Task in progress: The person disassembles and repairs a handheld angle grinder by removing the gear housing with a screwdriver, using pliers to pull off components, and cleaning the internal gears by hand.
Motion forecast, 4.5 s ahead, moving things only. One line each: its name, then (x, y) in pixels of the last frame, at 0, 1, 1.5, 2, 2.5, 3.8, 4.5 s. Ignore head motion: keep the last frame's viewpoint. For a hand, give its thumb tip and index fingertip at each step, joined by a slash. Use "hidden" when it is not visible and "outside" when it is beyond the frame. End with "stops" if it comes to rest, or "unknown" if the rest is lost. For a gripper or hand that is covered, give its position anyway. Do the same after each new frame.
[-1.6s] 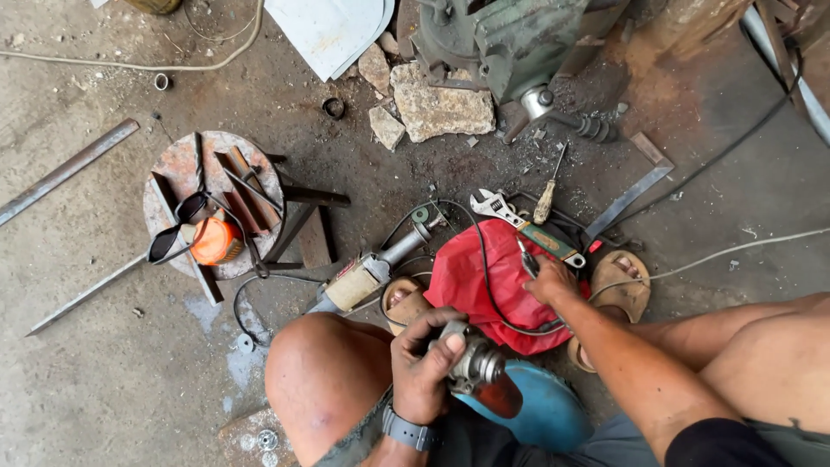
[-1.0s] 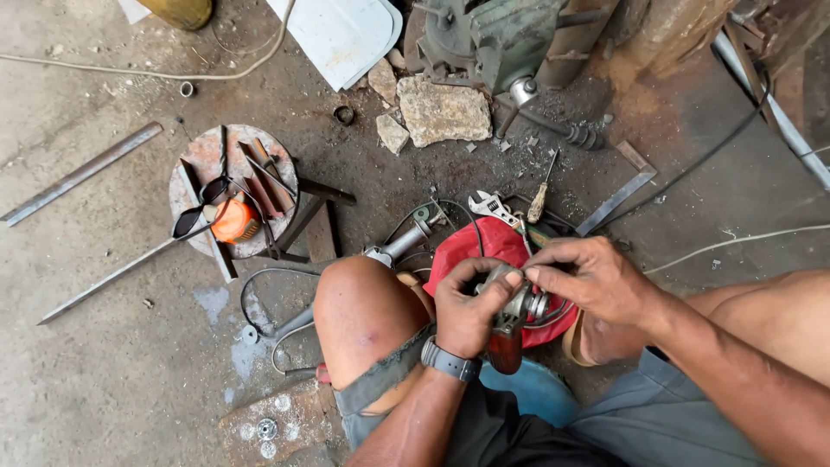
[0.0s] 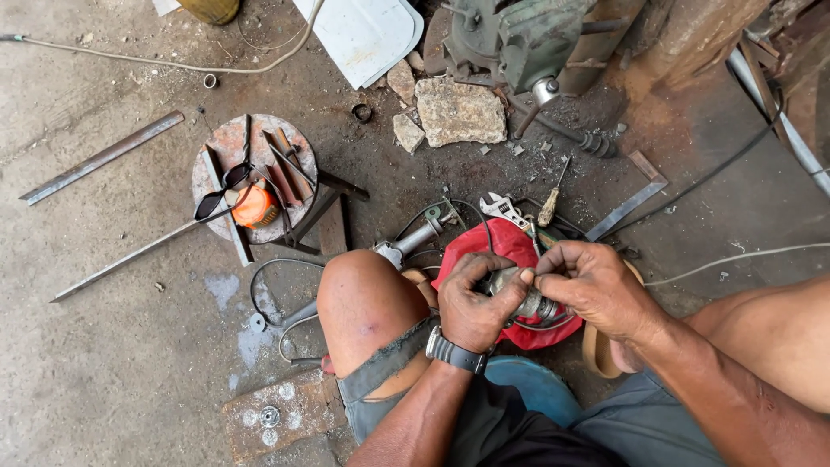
orange angle grinder body: (499, 296) (495, 288) (495, 285) (495, 284) (492, 284) stops
metal gear housing cover with spindle: (537, 302) (532, 293) (528, 292) (529, 291) (526, 291) stops
left hand: (530, 274)/(514, 265) (524, 266)/(509, 259) (519, 263)/(504, 257) (518, 262)/(504, 257) (517, 261)/(502, 256) (511, 257)/(500, 254) (509, 256)/(498, 253)
right hand: (533, 285)/(534, 277) (531, 274)/(530, 274) (531, 277)/(527, 271) (531, 266)/(526, 270) (527, 264)/(523, 270) (527, 273)/(524, 267) (526, 272)/(525, 267)

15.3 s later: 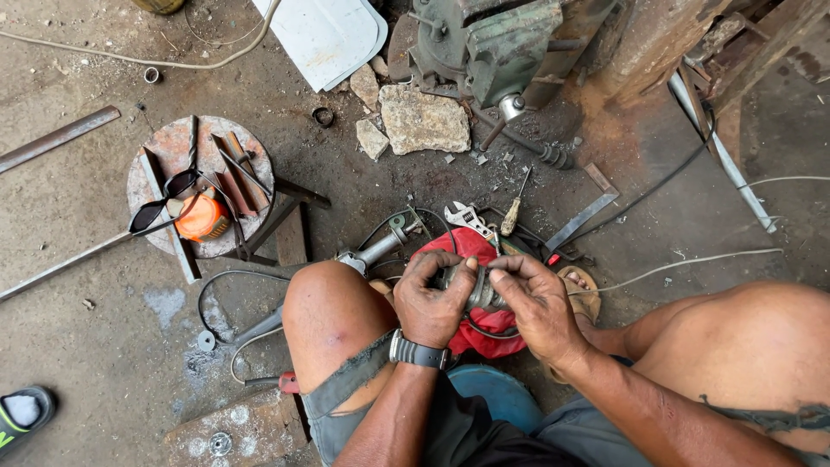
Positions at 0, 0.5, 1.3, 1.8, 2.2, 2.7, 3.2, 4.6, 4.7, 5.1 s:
orange angle grinder body: (450, 285) (451, 285) (449, 284) (455, 285) (528, 364) (536, 359) (530, 354) stops
metal gear housing cover with spindle: (486, 291) (488, 290) (487, 290) (494, 295) (577, 335) (572, 338) (571, 333) (567, 334) (566, 338) (564, 341)
small housing screw: hidden hidden hidden hidden hidden hidden hidden (583, 320) (583, 323) (614, 303)
left hand: (472, 261)/(462, 262) (472, 261)/(462, 262) (471, 260)/(461, 261) (482, 264)/(471, 264) (577, 297)/(563, 314) (575, 303)/(560, 320) (569, 297)/(556, 313) stops
right hand: (497, 275)/(491, 273) (497, 273)/(489, 271) (496, 274)/(490, 271) (503, 278)/(500, 276) (601, 314)/(596, 311) (593, 324)/(587, 322) (590, 317)/(586, 324) (591, 325)/(584, 328) (585, 324)/(588, 331) (617, 299)/(612, 304)

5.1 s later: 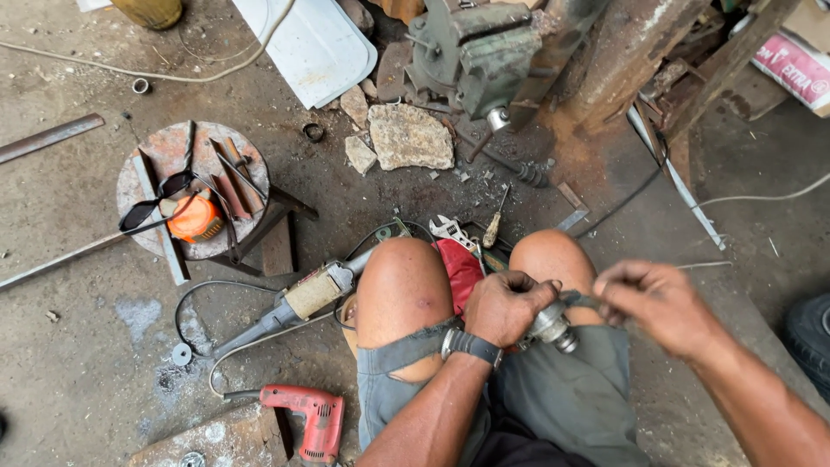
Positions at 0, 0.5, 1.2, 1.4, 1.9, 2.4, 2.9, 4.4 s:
orange angle grinder body: (523, 337) (532, 332) (527, 330) (523, 331) (512, 349) (550, 349) (540, 351) (576, 341)
metal gear housing cover with spindle: (552, 328) (557, 331) (552, 328) (551, 323) (551, 313) (609, 304) (598, 306) (611, 306)
small housing screw: (595, 293) outside hidden hidden hidden hidden hidden hidden
left hand: (555, 285)/(542, 299) (559, 285)/(545, 295) (545, 278)/(539, 294) (536, 270)/(530, 298) (536, 264)/(530, 298) (577, 276)/(584, 288) (571, 272)/(573, 291) (598, 358)/(588, 281)
right hand: (598, 289)/(593, 295) outside (558, 85)/(561, 77) (556, 303)/(555, 276) (529, 339)/(558, 272) (595, 324)/(599, 268) (583, 331)/(603, 262) (614, 336)/(605, 305)

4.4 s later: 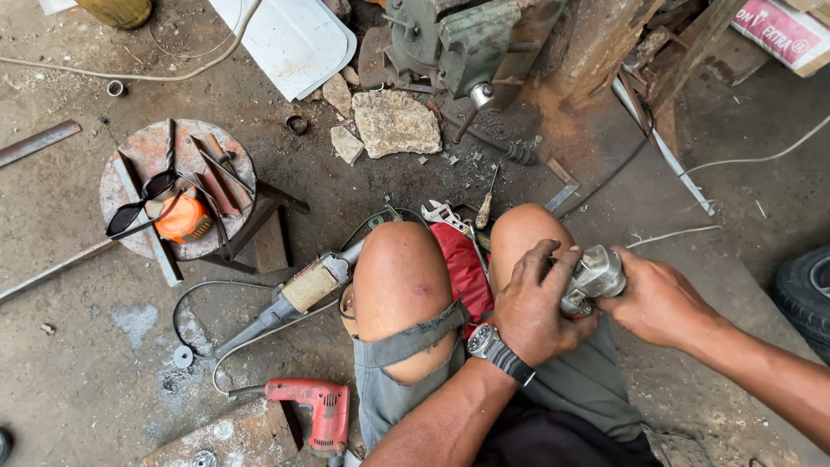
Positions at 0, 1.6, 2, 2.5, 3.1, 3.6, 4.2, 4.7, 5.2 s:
orange angle grinder body: (568, 309) (450, 314) (427, 314) (440, 297) (457, 282) stops
metal gear housing cover with spindle: (600, 272) hidden (556, 221) (493, 289) (511, 288) (516, 287) stops
left hand: (591, 324)/(577, 250) (445, 276)/(435, 223) (404, 283)/(399, 231) (410, 260)/(409, 215) (436, 241)/(438, 207) (442, 238)/(445, 205) (444, 238)/(441, 205) (444, 237)/(444, 200) (447, 239)/(446, 200)
right hand: (606, 302)/(595, 273) (728, 274)/(743, 273) (526, 250)/(526, 230) (476, 313)/(461, 294) (488, 310)/(482, 298) (490, 307)/(493, 310) (489, 305)/(495, 309) (490, 305)/(481, 296) (494, 307)/(480, 283)

